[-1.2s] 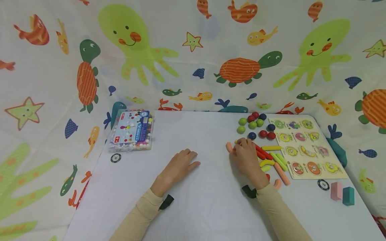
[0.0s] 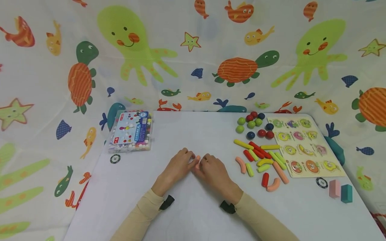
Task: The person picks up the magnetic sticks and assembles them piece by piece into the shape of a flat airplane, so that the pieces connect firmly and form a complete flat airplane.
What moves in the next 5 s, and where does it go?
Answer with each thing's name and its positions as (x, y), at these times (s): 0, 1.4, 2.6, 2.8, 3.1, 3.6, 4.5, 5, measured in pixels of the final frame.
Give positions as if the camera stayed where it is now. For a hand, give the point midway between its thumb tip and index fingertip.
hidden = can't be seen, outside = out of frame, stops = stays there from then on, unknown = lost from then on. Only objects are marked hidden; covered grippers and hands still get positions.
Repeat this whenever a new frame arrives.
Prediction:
pink curved magnetic stick: (197, 160) (197, 162) (194, 163) (194, 164) (193, 173) (190, 173) (186, 170) (184, 169)
pink curved magnetic stick: (241, 164) (235, 159) (201, 158) (201, 158) (198, 158) (197, 158) (189, 152) (186, 151)
left hand: (193, 160) (194, 163) (194, 162) (194, 162) (194, 162) (191, 160) (182, 157) (179, 156)
right hand: (197, 169) (232, 162) (201, 161) (201, 159) (198, 159) (200, 158) (234, 156) (245, 168)

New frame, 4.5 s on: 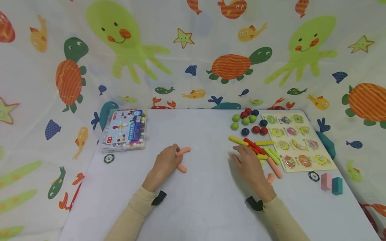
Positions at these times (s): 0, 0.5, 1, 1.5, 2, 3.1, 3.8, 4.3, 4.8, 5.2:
short light green magnetic stick: (243, 163) (243, 162) (239, 162) (218, 153) (199, 148) (191, 146) stops
right hand: (229, 153) (240, 164) (237, 165) (217, 155) (197, 149) (189, 148) (188, 148) (190, 149) (190, 150) (194, 148)

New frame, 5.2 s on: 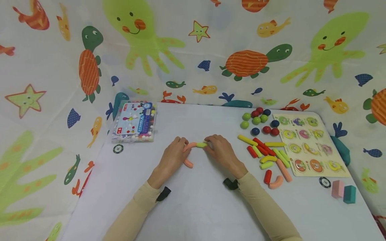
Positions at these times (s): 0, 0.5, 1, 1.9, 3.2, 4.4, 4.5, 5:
short red magnetic stick: (252, 152) (252, 151) (252, 150) (235, 152) (198, 164) stops
left hand: (186, 149) (187, 166) (187, 166) (187, 165) (187, 165) (186, 145) (187, 145) (192, 144)
right hand: (202, 145) (230, 142) (247, 151) (231, 154) (195, 166) (211, 159) (215, 157) (243, 137)

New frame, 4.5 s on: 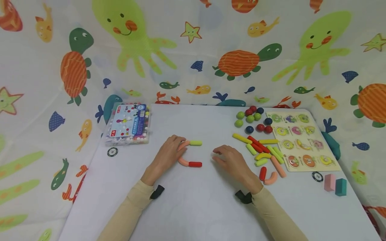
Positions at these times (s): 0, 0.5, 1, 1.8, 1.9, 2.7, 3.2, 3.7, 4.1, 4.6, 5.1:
dark blue magnetic ball: (249, 130) (249, 130) (250, 129) (246, 127) (243, 127) (206, 142) stops
left hand: (182, 145) (187, 144) (187, 144) (189, 145) (190, 144) (189, 144) (190, 144) (188, 143) (190, 155) (194, 165) (193, 167)
right hand: (210, 157) (237, 136) (245, 126) (241, 127) (238, 127) (201, 144) (201, 144) (204, 140) (225, 124) (236, 120) (235, 122)

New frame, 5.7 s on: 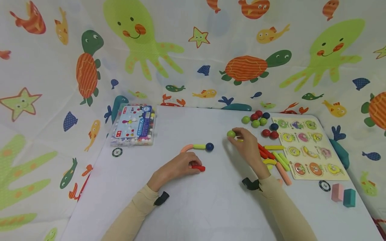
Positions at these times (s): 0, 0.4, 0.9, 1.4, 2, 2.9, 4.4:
short light green magnetic stick: (200, 147) (200, 147) (200, 147) (200, 147) (192, 146) stops
short red magnetic stick: (199, 167) (199, 167) (199, 167) (199, 168) (192, 167) (189, 169) (189, 169)
dark blue magnetic ball: (209, 147) (209, 147) (209, 147) (209, 147) (202, 146) stops
green magnetic ball: (231, 135) (219, 158) (210, 169) (209, 169) (202, 168) stops
left hand: (197, 170) (197, 170) (197, 170) (197, 171) (189, 171) (187, 156) (189, 147)
right hand: (227, 134) (215, 159) (207, 170) (206, 171) (198, 170) (240, 148) (247, 154)

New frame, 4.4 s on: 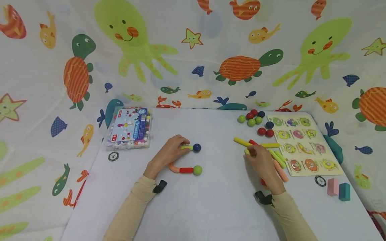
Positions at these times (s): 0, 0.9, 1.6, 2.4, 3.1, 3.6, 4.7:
short light green magnetic stick: (187, 147) (187, 149) (188, 149) (188, 151) (188, 153) stops
short light green magnetic stick: (248, 152) (217, 135) (198, 137) (197, 140) (198, 143) stops
left hand: (186, 148) (188, 151) (189, 152) (189, 153) (189, 155) (190, 155) (195, 147)
right hand: (244, 154) (212, 137) (195, 137) (194, 140) (194, 142) (199, 139) (259, 128)

